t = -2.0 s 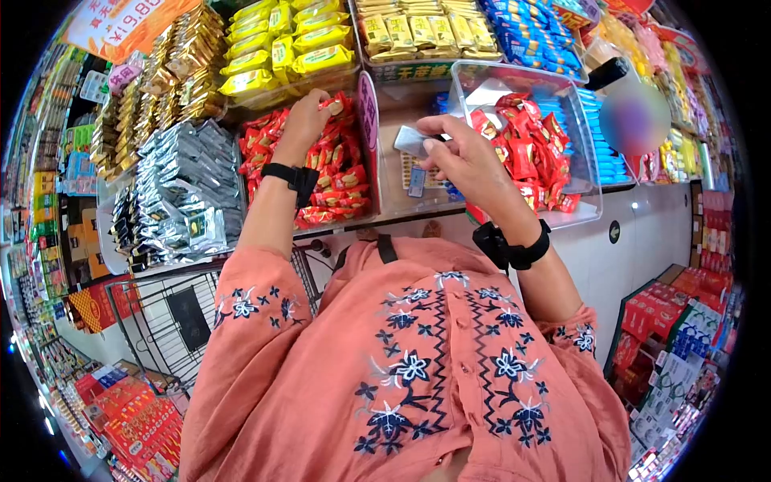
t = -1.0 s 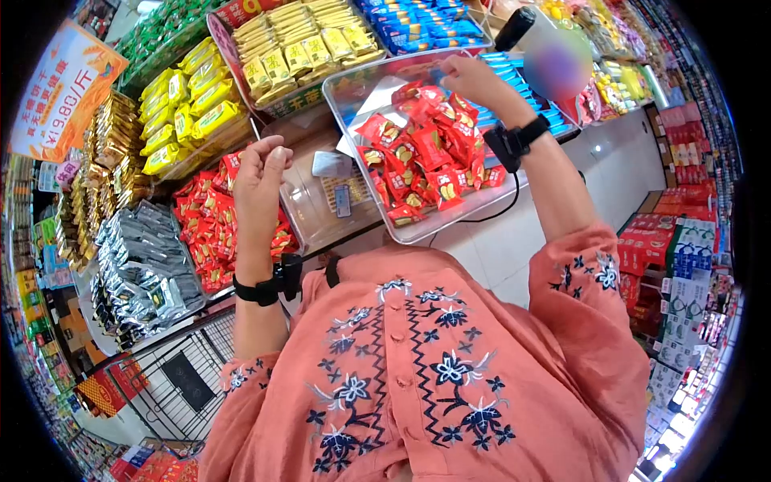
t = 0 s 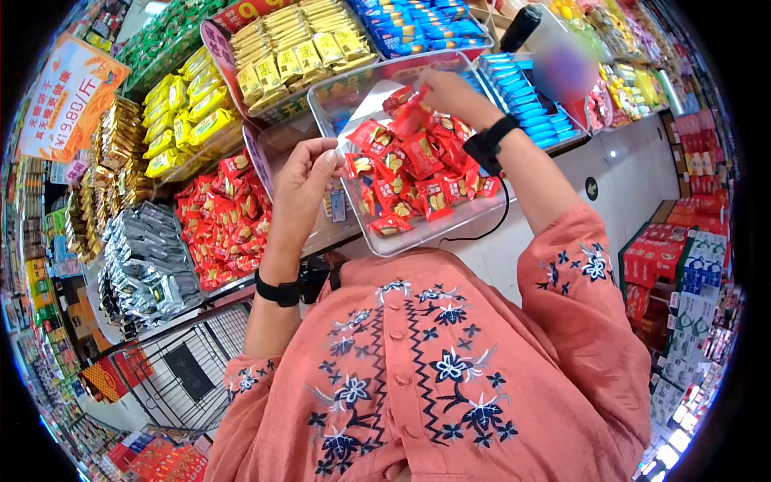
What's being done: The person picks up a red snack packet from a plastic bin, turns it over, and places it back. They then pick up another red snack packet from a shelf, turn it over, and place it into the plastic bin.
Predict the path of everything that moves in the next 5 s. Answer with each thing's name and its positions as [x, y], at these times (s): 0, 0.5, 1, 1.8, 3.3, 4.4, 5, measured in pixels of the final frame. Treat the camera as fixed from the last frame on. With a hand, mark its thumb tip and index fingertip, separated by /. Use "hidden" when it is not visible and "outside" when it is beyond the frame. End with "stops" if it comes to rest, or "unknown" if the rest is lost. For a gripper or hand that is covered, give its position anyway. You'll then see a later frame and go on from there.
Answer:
red snack packet: [412, 114] [335, 130] [264, 169] [229, 170] [236, 167] stops
red snack packet: hidden hidden hidden hidden [400, 122] [372, 145] [258, 204]
left hand: [330, 153]/[337, 144] [301, 143]/[324, 142] [246, 175]/[260, 171] [223, 177]/[219, 160] [344, 155]/[347, 147] [359, 142]/[366, 128] [234, 204]/[241, 199]
right hand: [423, 95]/[422, 86] [359, 114]/[352, 109] [280, 145]/[286, 144] [242, 202]/[246, 196] [405, 118]/[407, 109] [388, 133]/[384, 130] [271, 207]/[275, 203]

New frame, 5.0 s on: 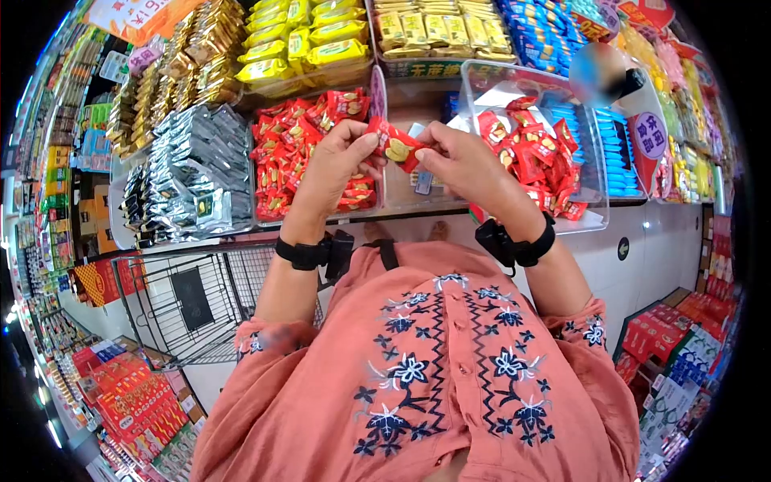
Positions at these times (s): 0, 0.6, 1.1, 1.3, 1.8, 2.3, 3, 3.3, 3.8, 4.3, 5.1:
red snack packet: [395, 145] [299, 108] [311, 105] [308, 105] hidden hidden [310, 108] [310, 108] [310, 108] [310, 108] hidden
red snack packet: hidden hidden hidden hidden hidden [518, 104] [531, 99] [512, 110] [409, 126] [342, 144] [312, 112]
left hand: [374, 134]/[379, 132] [291, 114]/[290, 119] [301, 108]/[291, 104] [300, 107]/[288, 102] [369, 94]/[367, 89] [492, 120]/[486, 114] [522, 108]/[517, 108] [509, 134]/[501, 88] [382, 115]/[400, 131] [323, 146]/[321, 151] [292, 116]/[284, 116]
right hand: [420, 152]/[419, 151] [353, 138]/[357, 128] [351, 148]/[356, 142] [358, 152]/[361, 145] [550, 93]/[539, 89] [540, 103]/[535, 91] [573, 109]/[563, 102] [560, 116]/[545, 103] [437, 124]/[433, 136] [354, 130]/[355, 134] [310, 126]/[315, 114]

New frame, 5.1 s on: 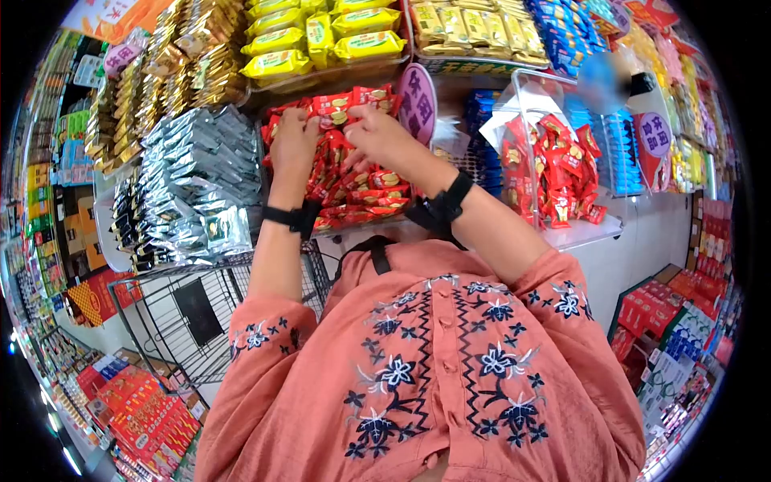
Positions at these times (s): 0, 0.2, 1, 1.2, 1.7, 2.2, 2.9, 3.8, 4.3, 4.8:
red snack packet: hidden hidden [569, 140] [572, 143] [595, 154] [562, 149] [349, 111] hidden hidden hidden
left hand: [314, 118]/[303, 117] [347, 128]/[342, 127] [525, 141]/[519, 139] [534, 146]/[526, 144] [563, 154]/[557, 151] [556, 154]/[543, 151] [374, 119]/[355, 119] [477, 117]/[465, 109] [533, 146]/[523, 138] [552, 157]/[545, 151]
right hand: [347, 134]/[346, 116] [364, 162]/[352, 158] [575, 162]/[573, 136] [574, 171]/[573, 146] [603, 150]/[588, 151] [579, 148]/[570, 147] [564, 139]/[547, 131] [607, 145]/[609, 134] [591, 150]/[593, 154] [584, 165]/[579, 156]

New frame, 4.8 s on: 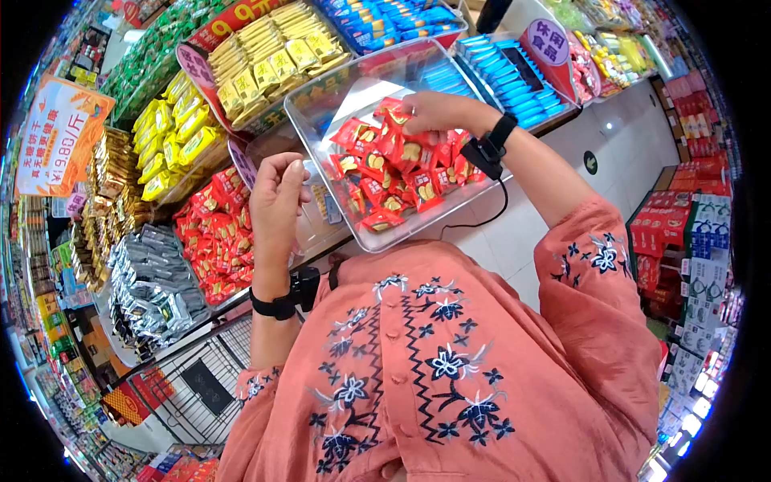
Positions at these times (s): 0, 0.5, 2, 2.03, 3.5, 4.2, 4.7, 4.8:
red snack packet: [395, 117] [341, 143] [236, 207] [237, 205] hidden hidden hidden hidden
red snack packet: hidden hidden hidden hidden [409, 131] [365, 131] [317, 153] [306, 159]
left hand: [298, 164]/[302, 160] [303, 153]/[327, 150] [223, 212]/[224, 211] [224, 209]/[225, 208] [293, 169]/[297, 166] [370, 164]/[358, 118] [295, 163]/[318, 157] [282, 167]/[307, 163]
right hand: [406, 131]/[408, 123] [362, 142]/[346, 132] [264, 206]/[262, 196] [265, 206]/[262, 196] [429, 149]/[437, 139] [378, 108]/[373, 113] [333, 133]/[352, 145] [321, 139]/[340, 149]

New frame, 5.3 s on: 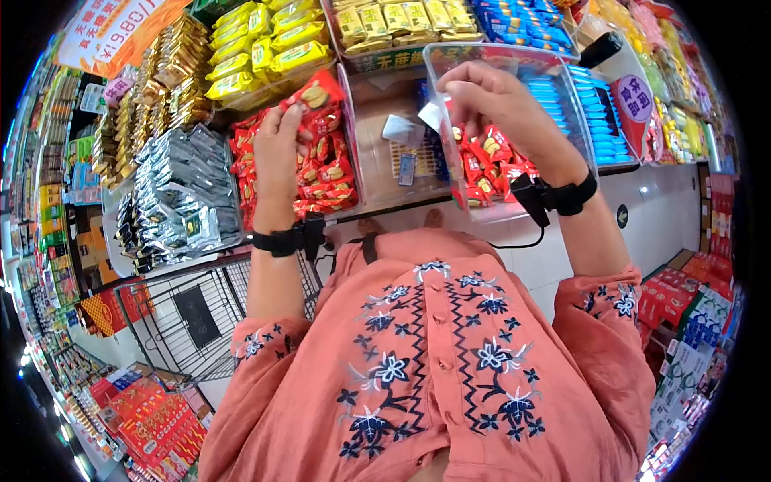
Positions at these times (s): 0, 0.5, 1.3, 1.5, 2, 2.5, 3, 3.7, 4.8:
red snack packet: [311, 96] [283, 118] hidden hidden hidden hidden hidden hidden hidden
red snack packet: hidden hidden hidden [492, 139] [491, 132] [510, 93] [427, 123] [276, 134] hidden
left hand: [296, 106]/[305, 108] [311, 135]/[305, 135] [321, 106]/[316, 103] [386, 95]/[381, 90] [472, 122]/[465, 117] [494, 117]/[486, 106] [409, 133]/[411, 125] [269, 137]/[268, 132] [364, 115]/[363, 110]
right hand: [452, 87]/[444, 94] [443, 98]/[434, 105] [522, 86]/[517, 90] [512, 119]/[508, 109] [500, 140]/[493, 123] [535, 105]/[527, 106] [457, 110]/[446, 99] [336, 156]/[336, 154] [501, 97]/[497, 91]

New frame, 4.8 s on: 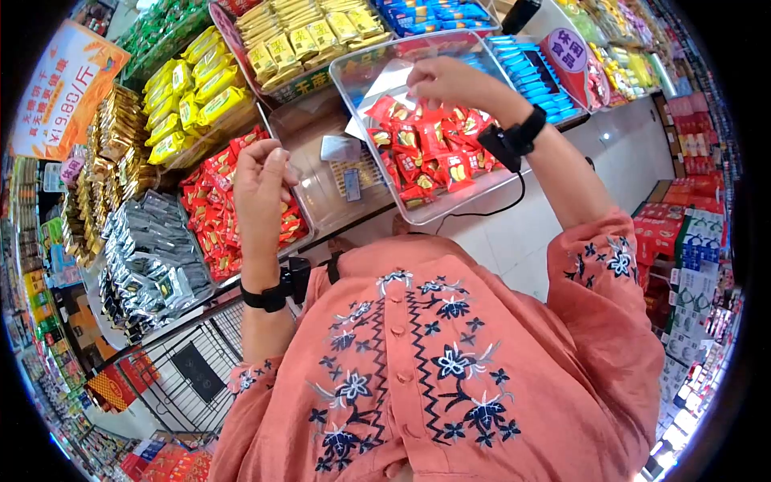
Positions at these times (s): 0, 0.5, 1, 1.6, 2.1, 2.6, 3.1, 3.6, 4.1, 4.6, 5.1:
red snack packet: [388, 112] [383, 110] [390, 98] [386, 116] [312, 153] [259, 175] [258, 177] [259, 182] [264, 183] hidden hidden
left hand: [277, 152]/[277, 146] [319, 147]/[316, 141] [333, 143]/[332, 138] [370, 118]/[365, 111] [312, 161]/[309, 155] [264, 181]/[255, 181] [261, 185]/[253, 191] [270, 192]/[258, 197] [271, 190]/[264, 184] [263, 172]/[260, 159] [255, 169]/[247, 154]
right hand: [413, 92]/[410, 86] [390, 129]/[382, 100] [391, 97]/[398, 105] [402, 121]/[405, 131] [347, 138]/[344, 140] [362, 114]/[356, 119] [376, 114]/[372, 120] [377, 113]/[373, 119] [386, 112]/[384, 121] [408, 108]/[403, 114] [426, 100]/[420, 102]

